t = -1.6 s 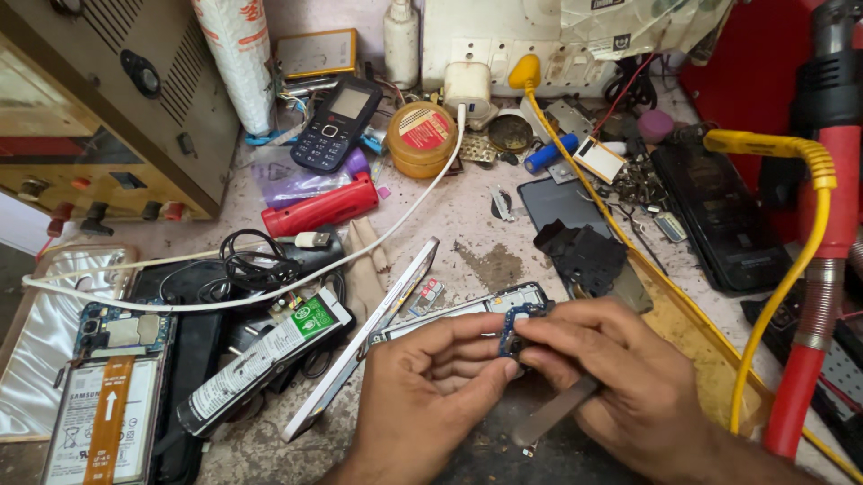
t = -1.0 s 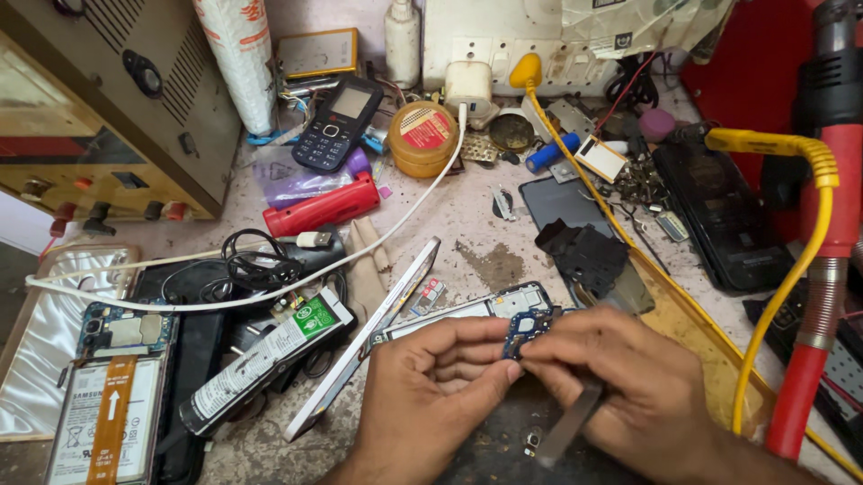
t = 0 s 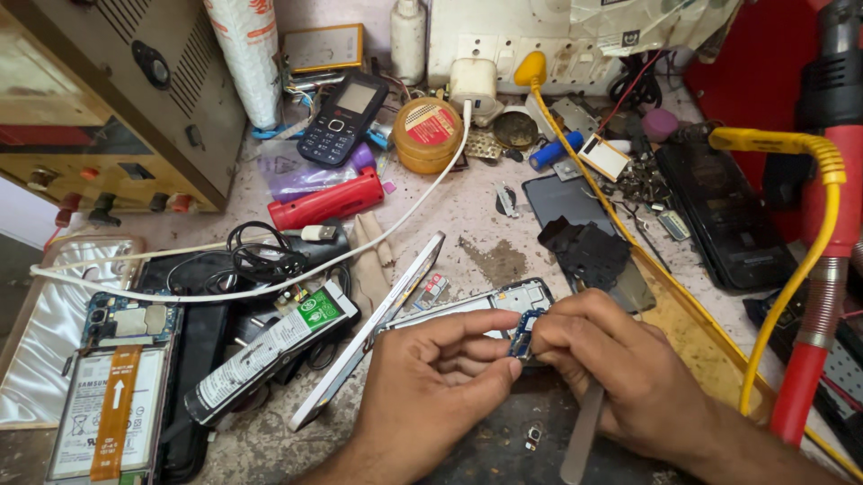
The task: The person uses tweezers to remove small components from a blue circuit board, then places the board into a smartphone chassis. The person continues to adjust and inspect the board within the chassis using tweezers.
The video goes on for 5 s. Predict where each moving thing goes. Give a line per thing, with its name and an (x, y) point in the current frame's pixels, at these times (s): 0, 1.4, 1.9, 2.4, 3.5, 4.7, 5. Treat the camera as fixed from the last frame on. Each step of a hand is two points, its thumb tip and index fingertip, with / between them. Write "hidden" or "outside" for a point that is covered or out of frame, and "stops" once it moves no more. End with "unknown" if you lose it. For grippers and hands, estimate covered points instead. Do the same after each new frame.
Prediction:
blue circuit board: (525, 334) (506, 297) (534, 331) (511, 343) (507, 360) (508, 343) (527, 357)
metal tweezers: (585, 428) (542, 440) (654, 273) (595, 429) (583, 428) (561, 417) (544, 404)
left hand: (511, 370)/(516, 322) (464, 313)/(462, 270) (514, 362)/(510, 307) (520, 367)/(535, 350) (527, 385)/(531, 346) (509, 385)/(531, 350) (511, 395)/(531, 327)
right hand: (545, 360)/(540, 335) (567, 418)/(541, 398) (578, 312)/(564, 299) (548, 356)/(548, 324) (542, 356)/(546, 328) (541, 346)/(540, 316) (542, 348)/(549, 325)

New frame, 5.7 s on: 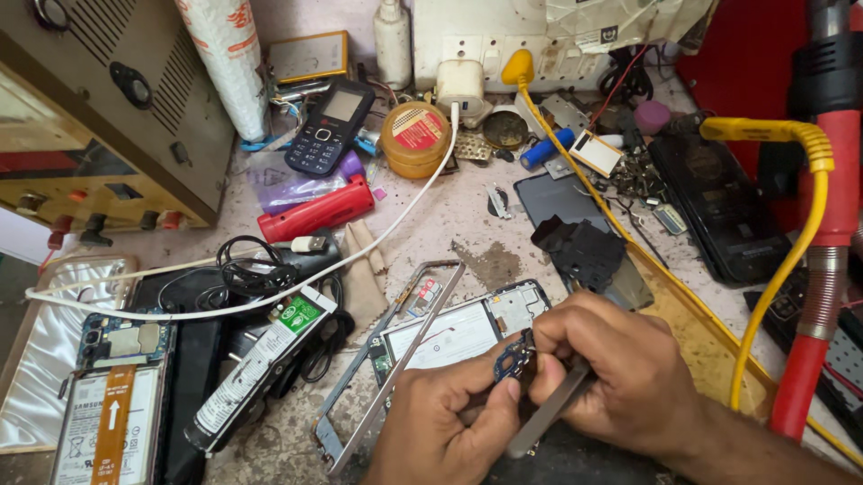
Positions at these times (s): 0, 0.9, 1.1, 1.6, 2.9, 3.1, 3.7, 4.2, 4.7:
blue circuit board: (514, 360) (505, 350) (502, 344) (505, 356) (514, 358) (508, 355) (497, 354) (505, 360) (498, 360)
metal tweezers: (550, 407) (549, 414) (541, 401) (520, 424) (546, 388) (537, 403) (518, 412) (519, 412) (549, 354)
left hand: (510, 384)/(532, 372) (508, 372)/(531, 361) (502, 368)/(524, 361) (501, 365)/(512, 374) (498, 358)/(527, 352) (499, 368)/(516, 366) (485, 369)/(497, 330) (513, 378)/(520, 343) (490, 353)/(499, 320)
right hand: (535, 353)/(547, 344) (530, 342)/(533, 321) (528, 345)/(528, 316) (554, 361)/(527, 325) (537, 350)/(533, 320) (537, 341)/(537, 318) (527, 357)/(534, 337) (522, 366)/(534, 342) (528, 344)/(524, 322)

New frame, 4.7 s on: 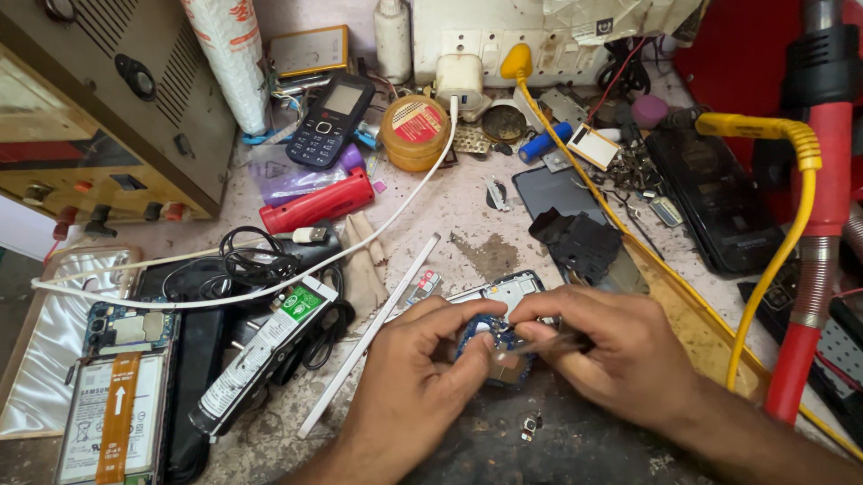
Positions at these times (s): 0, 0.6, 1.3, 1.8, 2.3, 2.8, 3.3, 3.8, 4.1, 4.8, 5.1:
blue circuit board: (495, 350) (487, 352) (481, 348) (461, 332) (472, 333) (493, 331) (520, 312) (518, 311) stops
metal tweezers: (546, 345) (512, 409) (581, 309) (547, 330) (575, 261) (537, 248) stops
silver phone frame: (369, 334) (369, 334) (369, 334) (369, 334) (369, 334) (369, 334) (369, 334) (334, 285) (299, 287) (256, 311) (260, 312)
left hand: (487, 344)/(496, 311) (493, 360)/(500, 317) (482, 347)/(490, 304) (449, 318)/(460, 288) (488, 375)/(483, 283) (506, 379)/(462, 243) (457, 308)/(429, 254) (391, 258)/(391, 296) (404, 251)/(367, 272) (364, 265)/(359, 243) (421, 305)/(425, 233)
right hand: (525, 335)/(521, 313) (522, 361)/(517, 324) (544, 324)/(546, 310) (548, 378)/(549, 367) (579, 290)/(593, 249) (526, 386)/(513, 283) (558, 360)/(548, 271) (558, 356)/(547, 270) (552, 355)/(543, 270) (555, 359)/(540, 276) (553, 359)/(537, 276)

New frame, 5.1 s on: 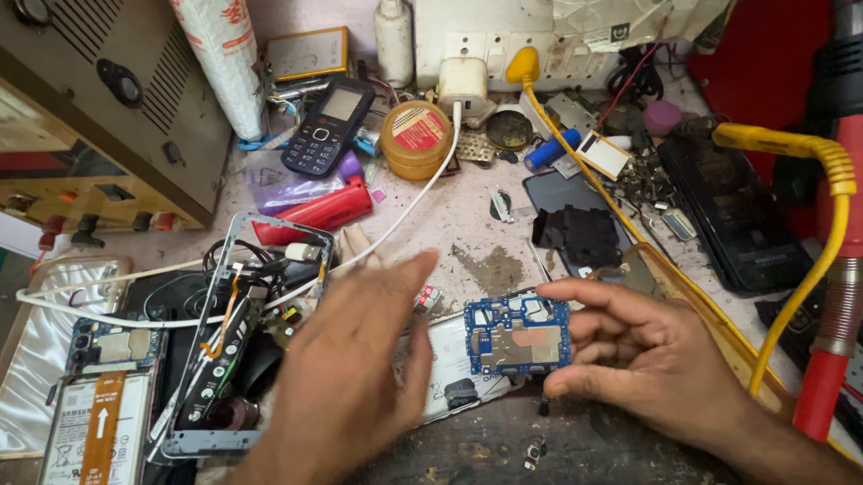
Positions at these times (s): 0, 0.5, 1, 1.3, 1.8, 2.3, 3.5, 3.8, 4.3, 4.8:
blue circuit board: (518, 335) (502, 331) (498, 347) (499, 357) (502, 372) (507, 378) (506, 373) (518, 357) (505, 322) (508, 330)
left hand: (420, 327)/(424, 254) (496, 385)/(486, 286) (514, 397)/(490, 309) (514, 397)/(499, 322) (517, 399)/(505, 368) (526, 407)/(518, 377) (520, 405)/(503, 376) (522, 411)/(508, 366) (491, 376)/(488, 330) (488, 380)/(483, 317)
right hand: (559, 384)/(544, 294) (558, 382)/(558, 291) (550, 392)/(545, 361) (549, 398)/(542, 363) (548, 394)/(543, 381) (538, 400)/(540, 382) (534, 393)/(534, 371) (570, 360)/(568, 354) (636, 315)/(640, 351) (608, 286)/(592, 288)

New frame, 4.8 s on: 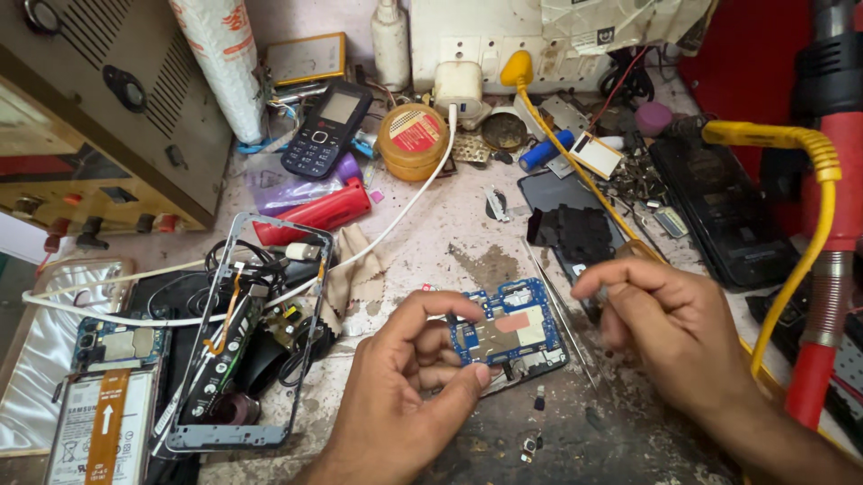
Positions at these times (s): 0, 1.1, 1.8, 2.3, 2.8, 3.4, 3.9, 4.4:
blue circuit board: (503, 325) (516, 324) (521, 326) (518, 325) stops
left hand: (484, 374)/(479, 312) (489, 365)/(474, 290) stops
right hand: (600, 282)/(584, 284) (577, 360)/(556, 278) (581, 360)/(563, 282) (578, 361)/(562, 284) (575, 359)/(562, 278) (576, 360)/(561, 279) (574, 359)/(560, 280) (571, 355)/(559, 278)

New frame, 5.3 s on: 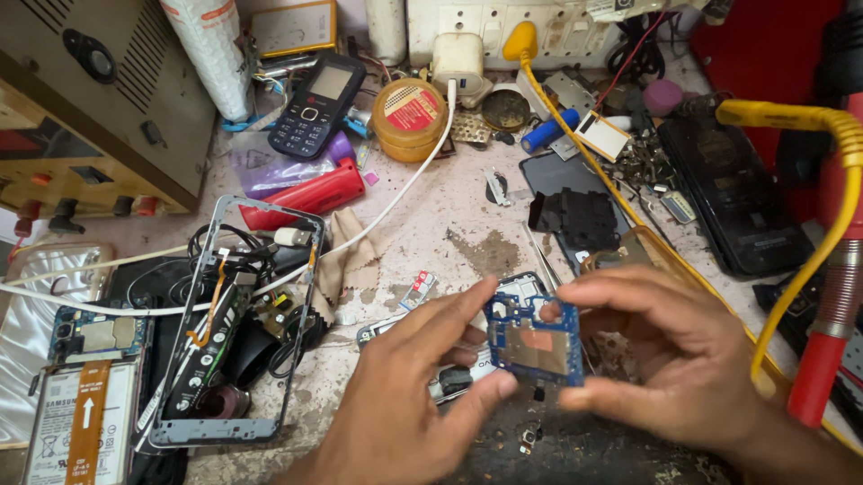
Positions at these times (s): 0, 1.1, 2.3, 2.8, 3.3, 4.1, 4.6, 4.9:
blue circuit board: (534, 338) (541, 327) (545, 335) (546, 333) (545, 332) (541, 323) stops
left hand: (510, 385)/(491, 277) (493, 379)/(495, 280) (489, 386)/(499, 287) (491, 384)/(499, 283) (492, 382)/(500, 285) (490, 372)/(491, 278) stops
right hand: (573, 398)/(573, 288) (561, 393)/(610, 238) (571, 412)/(645, 243) (571, 407)/(648, 252) (565, 402)/(641, 257) (574, 389)/(698, 226) (571, 379)/(675, 234) (570, 378)/(671, 241)

